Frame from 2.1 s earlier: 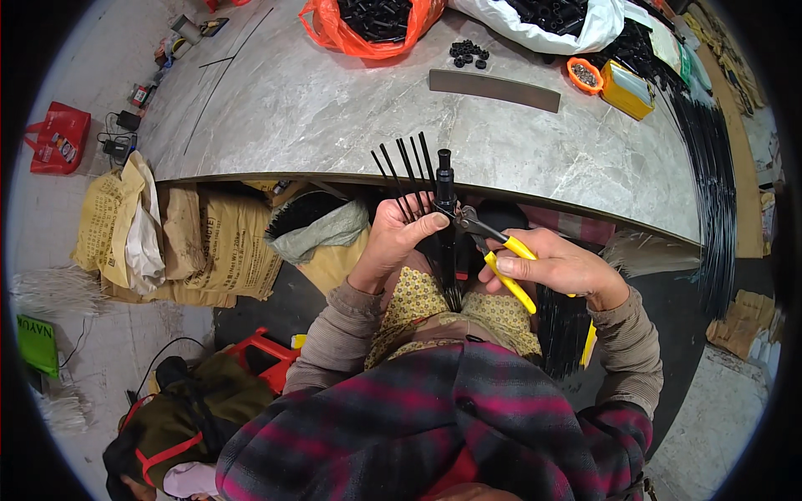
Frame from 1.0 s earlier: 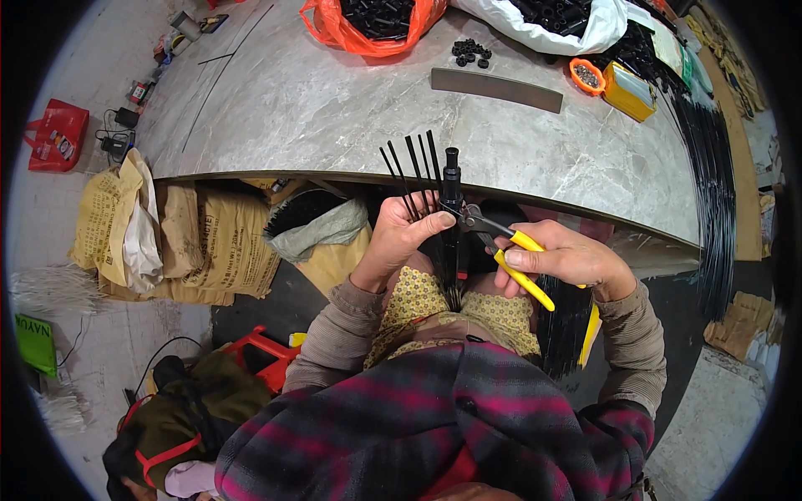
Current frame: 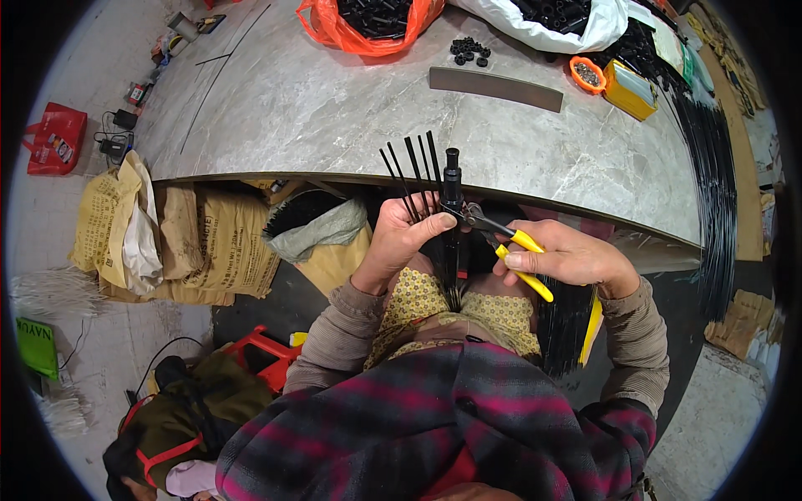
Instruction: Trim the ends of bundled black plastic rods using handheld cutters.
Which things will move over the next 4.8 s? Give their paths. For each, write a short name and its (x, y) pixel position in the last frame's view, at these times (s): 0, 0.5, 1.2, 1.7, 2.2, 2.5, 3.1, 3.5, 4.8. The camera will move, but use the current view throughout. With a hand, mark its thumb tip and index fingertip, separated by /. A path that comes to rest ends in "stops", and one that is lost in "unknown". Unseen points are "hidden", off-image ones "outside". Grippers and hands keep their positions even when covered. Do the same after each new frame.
bundle of black rods with plastic hub: (447, 203) (446, 202) (444, 200) (437, 198) (443, 200) (432, 201) (423, 198) (424, 198) (405, 217)
yellow-handled end cutters: (508, 239) (506, 238) (501, 240) (501, 239) (510, 232) (498, 232) (481, 238) (480, 241) (462, 213)
left hand: (454, 220)/(459, 210) (453, 218)/(458, 209) (450, 217)/(455, 203) (444, 213)/(451, 203) (450, 216)/(457, 210) (439, 215)/(446, 205) (429, 211)/(436, 199) (433, 210)/(440, 204) (412, 229)/(417, 202)
right hand: (509, 258)/(511, 262) (506, 260)/(509, 261) (495, 258)/(507, 257) (494, 258)/(505, 259) (502, 251)/(523, 252) (490, 254)/(506, 253) (474, 254)/(475, 250) (468, 254)/(476, 256) (427, 244)/(447, 210)

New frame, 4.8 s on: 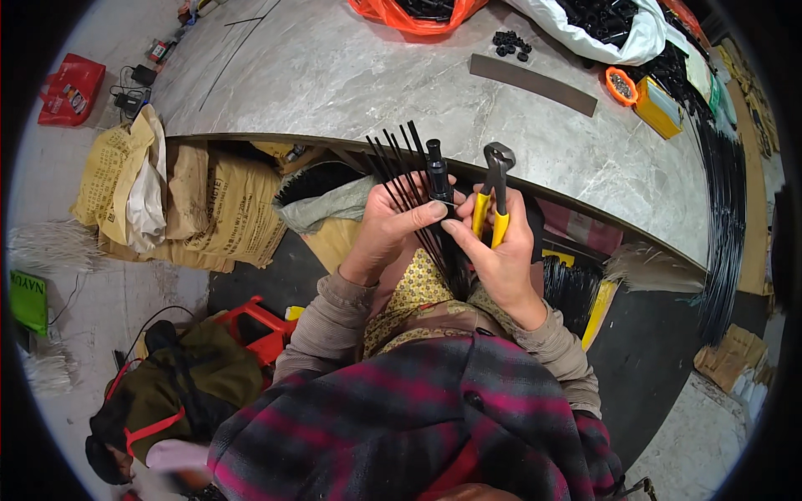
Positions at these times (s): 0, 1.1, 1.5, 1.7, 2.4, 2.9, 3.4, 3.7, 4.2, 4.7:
bundle of black rods with plastic hub: (436, 194) (421, 186) (419, 182) (426, 186) (435, 194) (433, 192) (431, 191) (435, 193) stops
yellow-handled end cutters: (493, 198) (473, 179) (482, 187) (488, 186) (498, 192) (498, 196) (500, 195) (501, 193) (513, 201) (518, 200)
left hand: (443, 206)/(450, 181) (427, 196)/(434, 173) (425, 191)/(430, 172) (434, 198)/(437, 178) (445, 209)/(444, 189) (447, 205)/(444, 188) (444, 203)/(442, 188) (444, 207)/(447, 188) (449, 208)/(449, 187) (453, 207)/(452, 188)
right hand: (454, 224)/(478, 192) (438, 206)/(460, 178) (448, 204)/(468, 178) (451, 201)/(473, 177) (460, 207)/(483, 182) (462, 209)/(487, 182) (457, 210)/(482, 184) (459, 209)/(482, 181) (469, 213)/(494, 185) (472, 211)/(499, 182)

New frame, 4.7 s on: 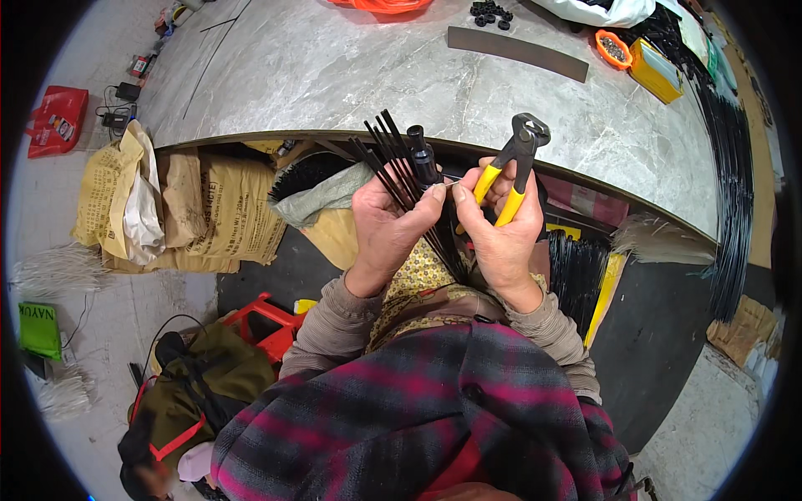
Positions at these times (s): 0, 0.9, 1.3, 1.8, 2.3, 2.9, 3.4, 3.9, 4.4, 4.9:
bundle of black rods with plastic hub: (421, 179) (429, 174) (431, 175) (434, 173) (442, 171) (431, 175) (426, 177) (419, 172) (415, 179) (399, 185)
yellow-handled end cutters: (508, 177) (516, 176) (518, 177) (519, 177) (515, 179) (505, 167) (494, 162) (484, 148) (477, 153) (478, 178)
left hand: (438, 189)/(435, 170) (450, 182)/(444, 167) (451, 180)/(445, 168) (452, 180)/(448, 167) (454, 184)/(455, 162) (435, 189)/(445, 164) (433, 191)/(443, 164) (428, 187)/(433, 160) (423, 189)/(427, 163) (412, 195)/(417, 170)
right hand: (459, 192)/(486, 159) (469, 186)/(492, 160) (470, 187)/(493, 161) (472, 186)/(495, 159) (470, 193)/(492, 164) (460, 187)/(478, 157) (451, 189)/(468, 159) (440, 184)/(461, 151) (435, 189)/(455, 157) (428, 204)/(455, 168)

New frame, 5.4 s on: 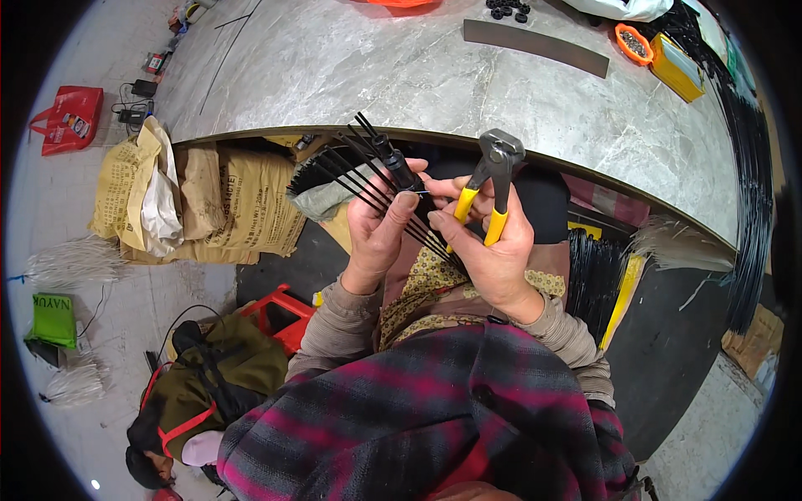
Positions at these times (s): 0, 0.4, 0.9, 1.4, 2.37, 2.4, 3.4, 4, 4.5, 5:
bundle of black rods with plastic hub: (401, 185) (396, 186) (402, 182) (403, 183) (438, 198) (438, 198) (432, 198) (431, 189) (428, 191) (424, 187)
yellow-handled end cutters: (487, 194) (483, 205) (484, 212) (485, 211) (516, 243) (516, 244) (520, 219) (520, 205) (517, 197) (513, 182)
left hand: (413, 195)/(415, 162) (410, 196)/(417, 165) (415, 194)/(423, 164) (422, 190)/(425, 162) (455, 211)/(451, 181) (456, 211)/(452, 181) (449, 206)/(441, 167) (449, 201)/(445, 169) (426, 198)/(435, 163) (433, 200)/(443, 173)
right hand: (438, 217)/(461, 177) (435, 228)/(454, 192) (438, 226)/(454, 193) (446, 231)/(458, 197) (511, 265)/(508, 220) (511, 265)/(508, 220) (547, 233)/(520, 198) (545, 230)/(520, 184) (544, 216)/(512, 167) (545, 176)/(485, 137)

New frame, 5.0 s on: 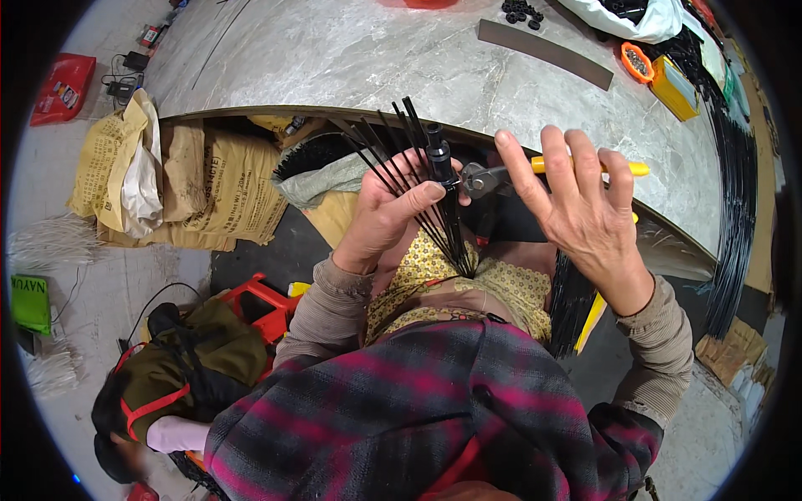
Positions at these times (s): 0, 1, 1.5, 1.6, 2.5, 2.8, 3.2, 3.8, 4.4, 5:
yellow-handled end cutters: (526, 179) (513, 180) (500, 189) (500, 189) (501, 171) (512, 172) (511, 216) (511, 210) (516, 189) (527, 196)
left hand: (445, 190)/(455, 164) (431, 174)/(431, 153) (430, 177)/(431, 157) (431, 177)/(431, 157) (436, 182)/(442, 164) (438, 181)/(440, 159) (441, 186)/(445, 163) (443, 187)/(446, 166) (443, 181)/(445, 157) (456, 190)/(458, 162)
right hand: (555, 177)/(507, 133) (455, 190)/(470, 166) (451, 187)/(467, 173) (450, 186)/(467, 173) (447, 188)/(476, 166) (479, 199)/(485, 177) (503, 230)/(509, 212) (500, 228)/(513, 209) (525, 222)/(537, 176) (542, 219)/(546, 179)

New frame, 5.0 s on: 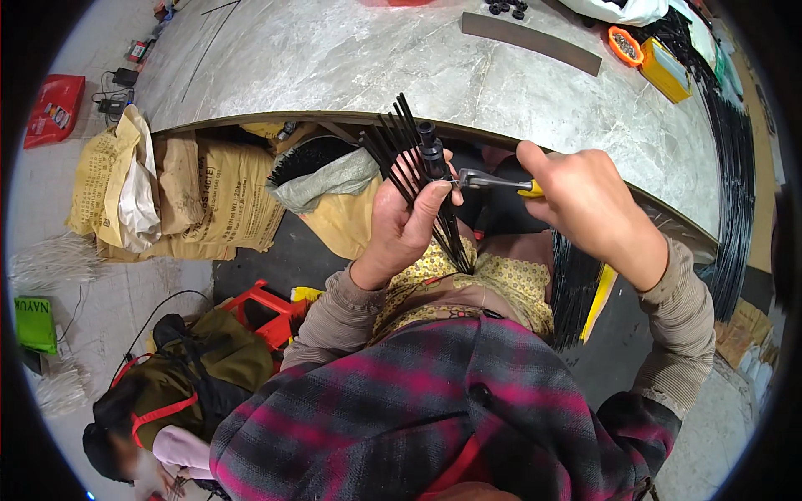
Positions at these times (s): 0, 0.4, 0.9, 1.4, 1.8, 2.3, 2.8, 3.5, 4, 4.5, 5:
bundle of black rods with plastic hub: (429, 174) (425, 173) (446, 186) (427, 176) (438, 185) (442, 183) (444, 183) (465, 197) (459, 188) (462, 192) (466, 182)
yellow-handled end cutters: (519, 187) (518, 183) (530, 206) (533, 215) (514, 220) (517, 213) (525, 200) (539, 215) (541, 209) (536, 209) (535, 212)
left hand: (446, 186)/(447, 157) (441, 184)/(443, 158) (459, 201)/(458, 166) (442, 188)/(442, 156) (454, 198)/(451, 167) (457, 199)/(455, 169) (458, 198)/(456, 168) (472, 209)/(462, 158) (459, 196)/(449, 176) (473, 206)/(465, 167) (473, 195)/(465, 157)
right hand: (537, 210)/(537, 169) (540, 209)/(512, 162) (550, 228)/(546, 191) (531, 232)/(529, 206) (510, 242)/(505, 206) (514, 234)/(519, 201) (543, 210)/(531, 181) (529, 247)/(548, 186) (536, 235)/(545, 186) (545, 233)/(553, 191) (536, 254)/(545, 208)

